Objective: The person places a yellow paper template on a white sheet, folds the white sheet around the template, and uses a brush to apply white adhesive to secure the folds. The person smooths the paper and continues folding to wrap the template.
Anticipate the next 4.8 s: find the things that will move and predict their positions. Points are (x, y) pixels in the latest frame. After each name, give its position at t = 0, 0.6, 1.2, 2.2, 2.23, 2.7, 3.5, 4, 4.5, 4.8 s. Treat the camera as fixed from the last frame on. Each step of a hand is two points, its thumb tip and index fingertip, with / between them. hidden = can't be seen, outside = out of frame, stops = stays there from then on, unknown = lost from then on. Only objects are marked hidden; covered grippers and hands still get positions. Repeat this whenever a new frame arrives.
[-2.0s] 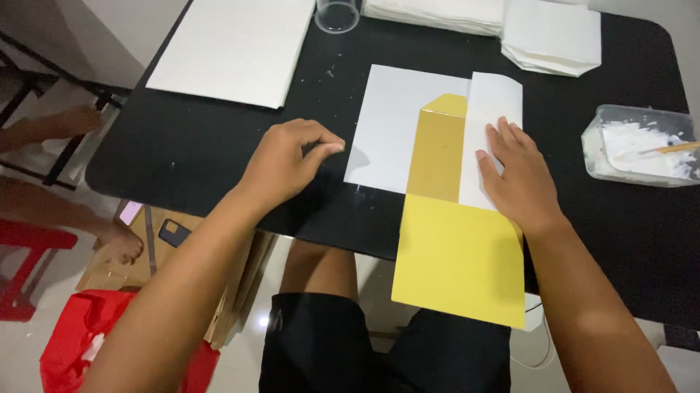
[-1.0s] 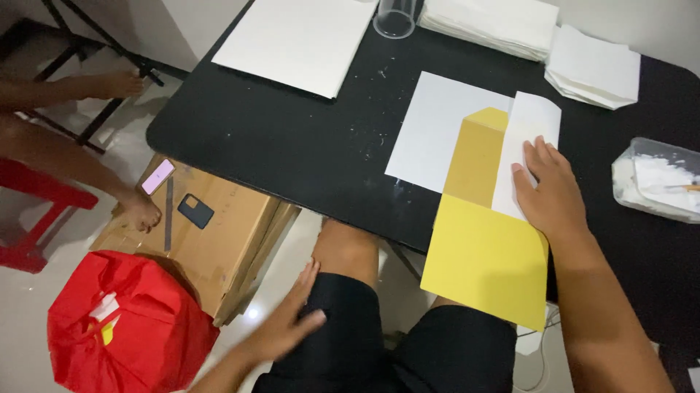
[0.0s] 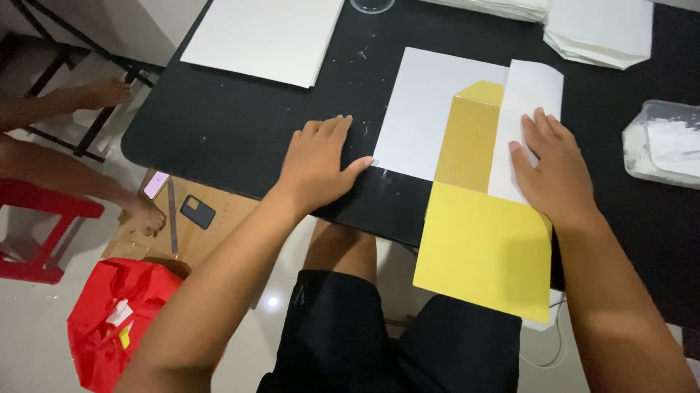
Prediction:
white paper sheet: (470, 122) (474, 122) (477, 122) (503, 125) (504, 125) (503, 126) (504, 126) (505, 124) (509, 117) (505, 123)
left hand: (368, 159)/(350, 119) (412, 139)/(388, 102) (424, 112)/(387, 80) (486, 137)/(477, 115) (488, 138)/(481, 115) (491, 156)/(497, 141) (477, 169)/(497, 136) (490, 185)/(507, 157) (492, 187)/(493, 171) (490, 183)/(498, 161)
right hand: (516, 146)/(525, 118) (512, 144)/(522, 120) (511, 142)/(521, 119) (512, 142)/(522, 119) (512, 142)/(522, 119) (516, 140)/(521, 118) (520, 140)/(521, 118) (522, 139)/(521, 116) (448, 112)/(449, 95) (447, 88)/(451, 77)

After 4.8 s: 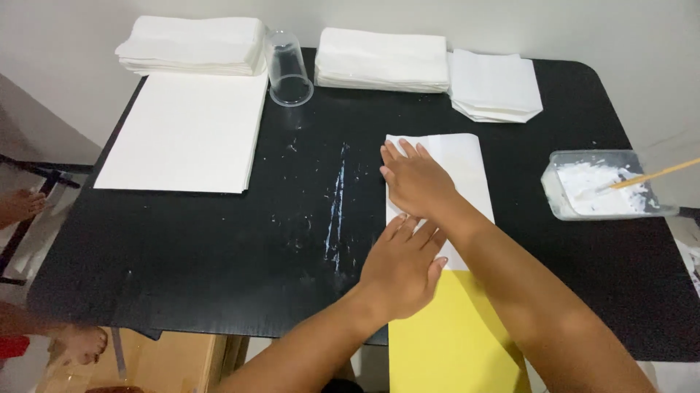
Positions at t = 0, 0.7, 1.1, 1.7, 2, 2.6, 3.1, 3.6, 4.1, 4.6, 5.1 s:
white paper sheet: (442, 194) (437, 199) (441, 196) (441, 199) (441, 199) (473, 216) (476, 215) (473, 215) (479, 213) (478, 215) (450, 210)
yellow paper template: (451, 322) (451, 322) (451, 322) (451, 322) (451, 321) (485, 340) (484, 341) (482, 340) (487, 346) (484, 325) (484, 305)
left hand: (443, 261)/(445, 231) (436, 256)/(443, 228) (446, 226)/(447, 194) (457, 166)/(451, 128) (439, 241)/(427, 193) (452, 187)/(443, 149) (476, 254)/(491, 218) (452, 171)/(440, 126) (479, 240)/(462, 180) (472, 249)/(455, 228) (465, 267)/(467, 231)
right hand: (381, 169)/(383, 153) (461, 251)/(461, 239) (449, 286)/(444, 249) (451, 285)/(444, 250) (450, 288)/(443, 251) (488, 307)/(479, 269) (488, 306)/(479, 270) (483, 308)/(477, 266) (485, 309)/(495, 255) (484, 310)/(490, 258) (500, 279)/(489, 262)

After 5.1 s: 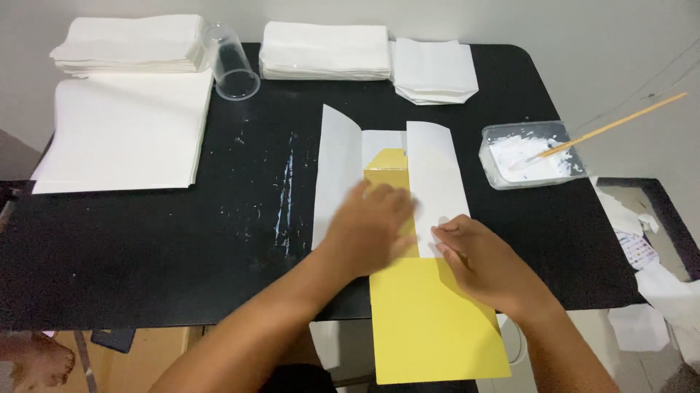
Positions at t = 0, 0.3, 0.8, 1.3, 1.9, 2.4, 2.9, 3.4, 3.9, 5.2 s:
white paper sheet: (392, 188) (394, 187) (393, 190) (390, 191) (387, 192) (386, 191) (384, 192) (375, 191) (368, 188) (370, 188)
long wooden glue brush: (604, 129) (604, 129) (604, 129) (618, 113) (620, 95) (617, 98) (623, 116) (478, 107) (381, 129) (348, 144)
left hand: (410, 241)/(409, 207) (424, 241)/(427, 215) (421, 245)/(427, 214) (424, 246)/(428, 213) (424, 245)/(427, 215) (422, 245)/(425, 215) (427, 250)/(426, 212) (429, 292)/(399, 245) (417, 283)/(389, 245) (414, 284)/(394, 244)
right hand: (438, 247)/(431, 234) (444, 232)/(438, 240) (611, 137)/(592, 133) (615, 109)/(601, 116) (612, 98)/(600, 102) (594, 107)/(581, 114) (648, 104)/(637, 112) (474, 93)/(478, 98) (362, 140)/(361, 139) (326, 159)/(332, 163)

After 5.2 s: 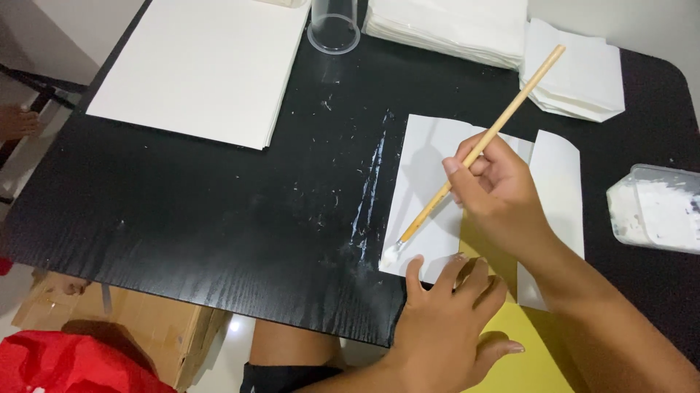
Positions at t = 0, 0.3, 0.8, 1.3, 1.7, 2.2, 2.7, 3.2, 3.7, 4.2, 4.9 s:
long wooden glue brush: (478, 148) (498, 142) (490, 139) (507, 125) (504, 133) (543, 117) (547, 112) (500, 111) (501, 102) (503, 138) (520, 97)
right hand: (448, 162)/(455, 169) (467, 151)/(474, 155) (455, 153)/(463, 160) (471, 139)/(479, 140) (469, 149)/(473, 155) (498, 129)/(503, 131) (503, 125)/(505, 129) (474, 109)/(478, 128) (473, 104)/(475, 124) (471, 156)/(469, 164) (487, 106)/(486, 120)

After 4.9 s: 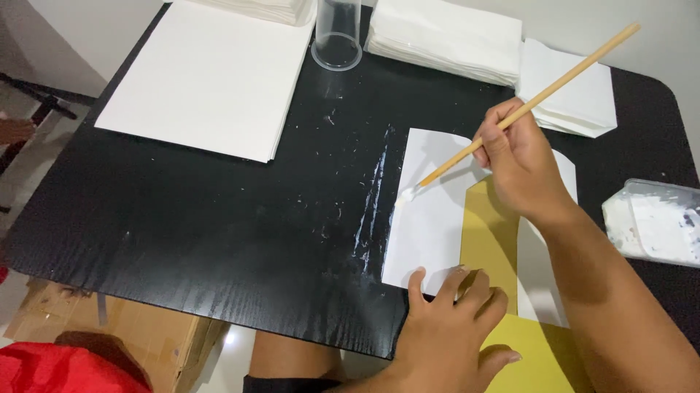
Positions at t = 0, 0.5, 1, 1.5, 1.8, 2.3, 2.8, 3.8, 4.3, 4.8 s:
long wooden glue brush: (518, 114) (535, 76) (487, 103) (511, 75) (488, 105) (519, 67) outside outside (560, 104) (548, 90)
right hand: (487, 121)/(486, 134) (496, 82)/(496, 95) (467, 99)/(466, 125) (497, 62)/(491, 88) (473, 95)/(470, 121) (505, 57)/(497, 79) outside outside (504, 113)/(509, 130) (485, 104)/(492, 115)

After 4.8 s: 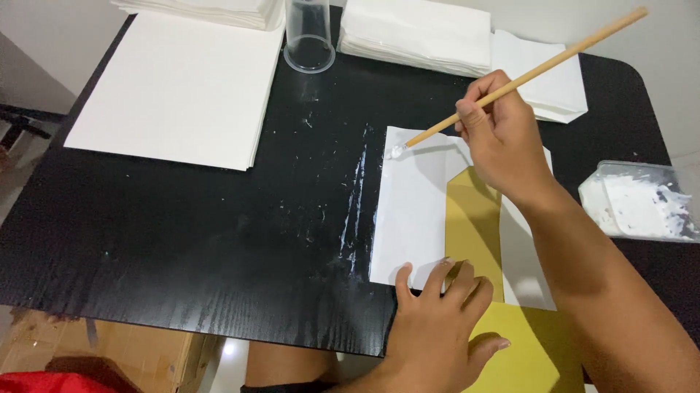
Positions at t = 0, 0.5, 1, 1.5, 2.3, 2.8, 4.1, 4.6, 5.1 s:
white paper sheet: (464, 215) (464, 215) (464, 215) (465, 216) (465, 214) (463, 217) (465, 214) (470, 216) (478, 227)
long wooden glue brush: (518, 82) (507, 82) (506, 79) (511, 63) (447, 68) (461, 72) (470, 69) (558, 67) outside
right hand: (460, 98)/(467, 109) (456, 97)/(463, 107) (465, 86)/(468, 103) (467, 64)/(473, 78) (439, 40)/(446, 67) (455, 40)/(461, 69) (458, 53)/(461, 74) (560, 45)/(555, 59) outside

